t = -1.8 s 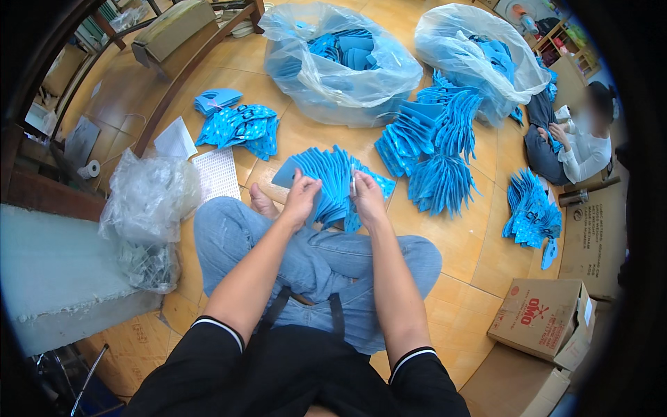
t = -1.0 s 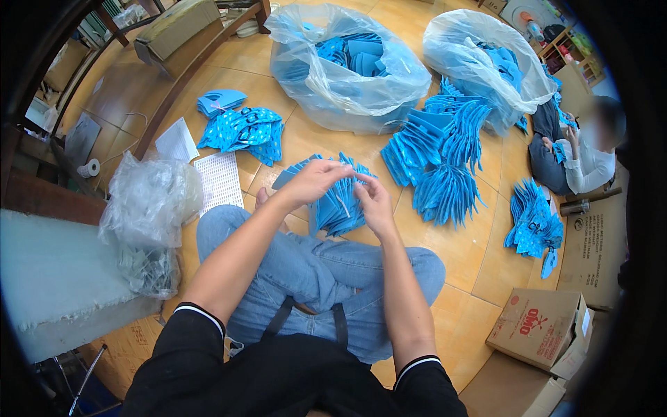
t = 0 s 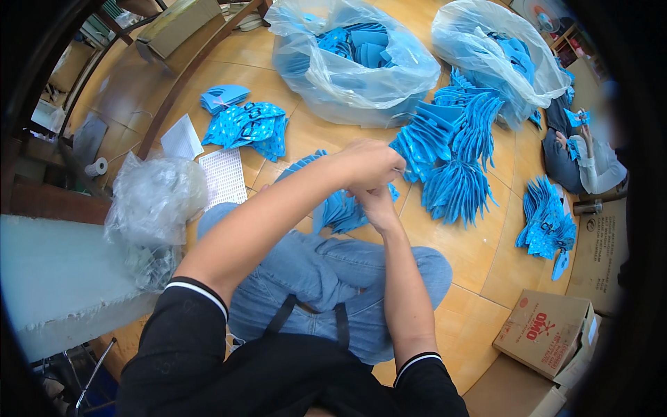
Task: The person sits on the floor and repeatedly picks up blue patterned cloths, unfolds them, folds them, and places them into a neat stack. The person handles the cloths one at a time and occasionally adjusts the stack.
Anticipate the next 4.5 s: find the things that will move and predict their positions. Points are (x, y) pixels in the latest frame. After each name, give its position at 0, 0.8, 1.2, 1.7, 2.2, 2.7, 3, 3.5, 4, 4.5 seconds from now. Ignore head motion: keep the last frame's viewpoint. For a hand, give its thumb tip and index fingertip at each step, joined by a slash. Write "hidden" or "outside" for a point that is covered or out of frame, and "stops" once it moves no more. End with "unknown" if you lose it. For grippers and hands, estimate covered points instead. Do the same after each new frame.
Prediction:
white tying string: (365, 175) (382, 171) (375, 179) (365, 188) (371, 189) hidden hidden hidden (373, 190) (370, 189)
left hand: (395, 179)/(393, 171) (344, 173)/(343, 175) (366, 188)/(368, 190) (368, 182)/(366, 189) (366, 185)/(364, 187) (355, 188)/(359, 185) (365, 184)/(363, 180) (366, 192)/(361, 187) (357, 189)/(354, 186) (338, 190)/(333, 189)
right hand: (350, 183)/(348, 180) (386, 169)/(391, 156) (357, 168)/(354, 160) (376, 198)/(375, 195) (377, 198)/(379, 199) (371, 199)/(371, 209) (371, 183)/(365, 176) (366, 185)/(362, 180) (405, 174)/(401, 166) (416, 186)/(419, 182)

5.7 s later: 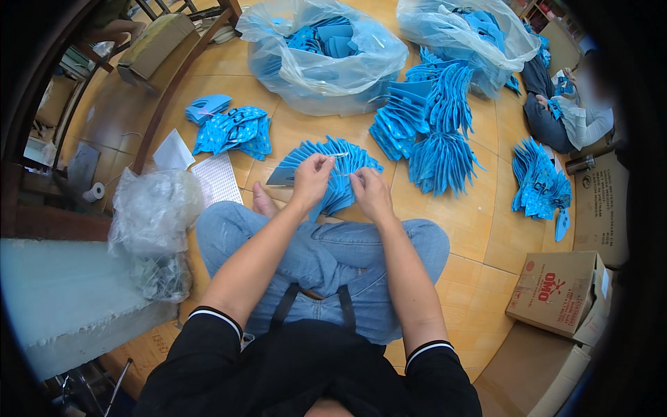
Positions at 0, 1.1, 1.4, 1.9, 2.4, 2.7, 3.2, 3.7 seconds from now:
bundle of blue fabric pieces: (333, 175) (332, 171) (326, 170) (323, 171) (319, 175) (325, 174) stops
white tying string: (340, 169) (335, 175) (329, 172) (338, 173) (326, 177) (331, 178) (330, 180) hidden
left hand: (335, 161)/(334, 165) (323, 174)/(320, 176) (317, 169)/(316, 172) (315, 157)/(321, 164) (294, 162)/(300, 171) (302, 159)/(308, 169) (306, 160)/(309, 170) (354, 166)/(346, 167)
right hand: (352, 178)/(356, 178) (349, 173)/(352, 175) (343, 171)/(341, 176) (347, 172)/(351, 174) (353, 166)/(349, 172) (358, 161)/(352, 168) (355, 165)/(352, 171) (341, 167)/(337, 170)

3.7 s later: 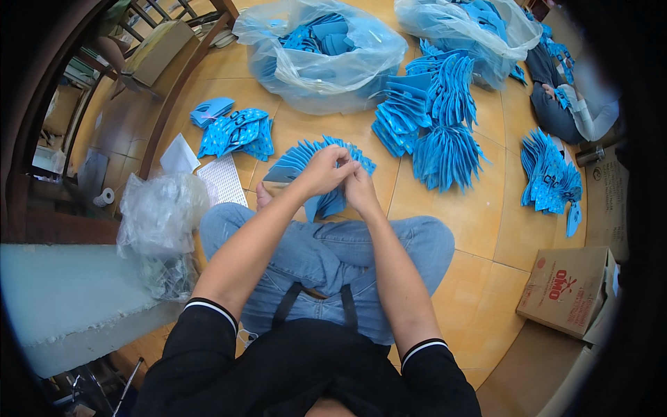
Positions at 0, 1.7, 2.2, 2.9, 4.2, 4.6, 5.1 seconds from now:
bundle of blue fabric pieces: (323, 175) (323, 175) (323, 175) (323, 175) (371, 143) (448, 41) (434, 76)
white tying string: hidden (343, 182) (352, 168) (337, 169) (387, 151) (459, 41) hidden
left hand: (354, 164)/(346, 165) (338, 182)/(339, 181) (338, 167)/(337, 164) (326, 173)/(324, 171) (283, 184)/(281, 176) (294, 189)/(292, 182) (305, 194)/(303, 184)
right hand: (342, 165)/(339, 168) (348, 188)/(349, 185) (342, 166)/(338, 162) (353, 168)/(355, 168) (383, 166)/(415, 147) (456, 63)/(501, 52) (409, 44)/(402, 22)

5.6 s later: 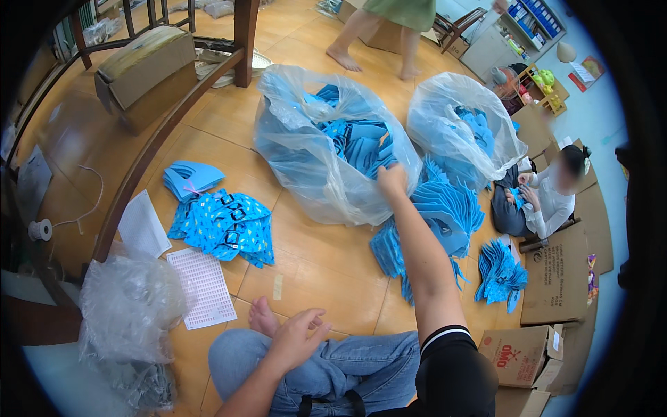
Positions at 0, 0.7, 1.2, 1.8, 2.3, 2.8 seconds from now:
bundle of blue patterned fabric pieces: (372, 154) (374, 153) (409, 135) (429, 242) (367, 360) (361, 390)
left hand: (327, 327)/(321, 313) (328, 327)/(320, 313) (326, 324)/(317, 309) (270, 285)/(273, 268) (325, 356)/(307, 317) (332, 368)/(331, 332)
right hand: (380, 169)/(395, 166) (375, 161)/(391, 162) (422, 142)/(424, 138) (455, 261)/(451, 227) (385, 379)/(401, 361) (383, 393)/(388, 380)

